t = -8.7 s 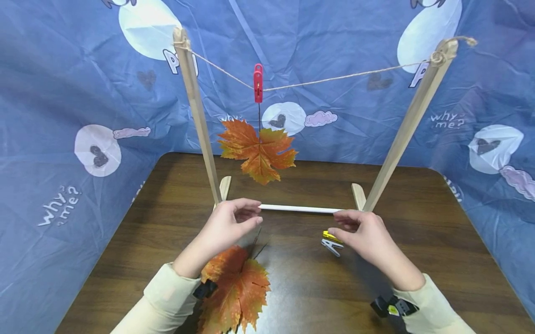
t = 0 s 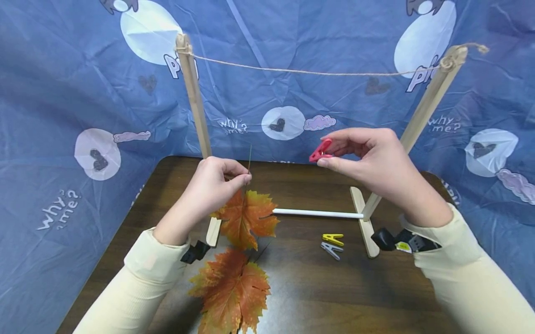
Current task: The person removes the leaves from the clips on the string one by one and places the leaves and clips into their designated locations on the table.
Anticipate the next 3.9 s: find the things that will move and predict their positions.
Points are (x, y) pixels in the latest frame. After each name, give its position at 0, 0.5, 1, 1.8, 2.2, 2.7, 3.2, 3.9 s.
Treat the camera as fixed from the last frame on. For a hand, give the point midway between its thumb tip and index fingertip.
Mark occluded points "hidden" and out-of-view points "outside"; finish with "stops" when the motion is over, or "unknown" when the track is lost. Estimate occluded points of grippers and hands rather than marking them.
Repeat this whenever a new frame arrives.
orange maple leaf: (246, 216) (244, 228) (240, 239) (235, 254) (232, 262) (230, 269) (231, 274) (231, 283)
red clothespin: (320, 152) (323, 166) (326, 179) (324, 198) (322, 206) (320, 222) (322, 234) (322, 255)
left hand: (248, 179) (249, 187) (247, 197) (245, 205) (244, 211) (243, 218) (241, 225) (237, 235)
right hand: (314, 155) (317, 165) (320, 178) (322, 199) (320, 206) (320, 222) (320, 235) (323, 254)

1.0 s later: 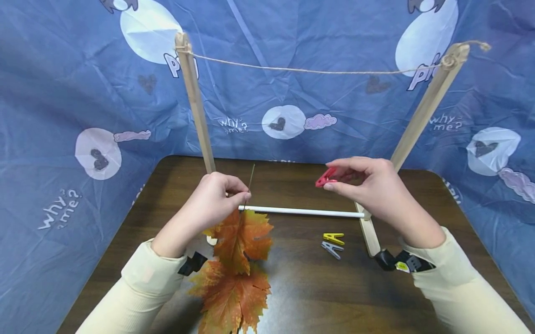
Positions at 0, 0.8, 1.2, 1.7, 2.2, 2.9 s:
orange maple leaf: (240, 238) (235, 253) (232, 261) (231, 268) (231, 274) (232, 282)
red clothespin: (326, 178) (325, 197) (322, 205) (320, 222) (322, 234) (322, 254)
left hand: (247, 196) (245, 204) (244, 210) (243, 217) (242, 225) (238, 234)
right hand: (320, 177) (322, 198) (320, 205) (321, 222) (320, 234) (324, 253)

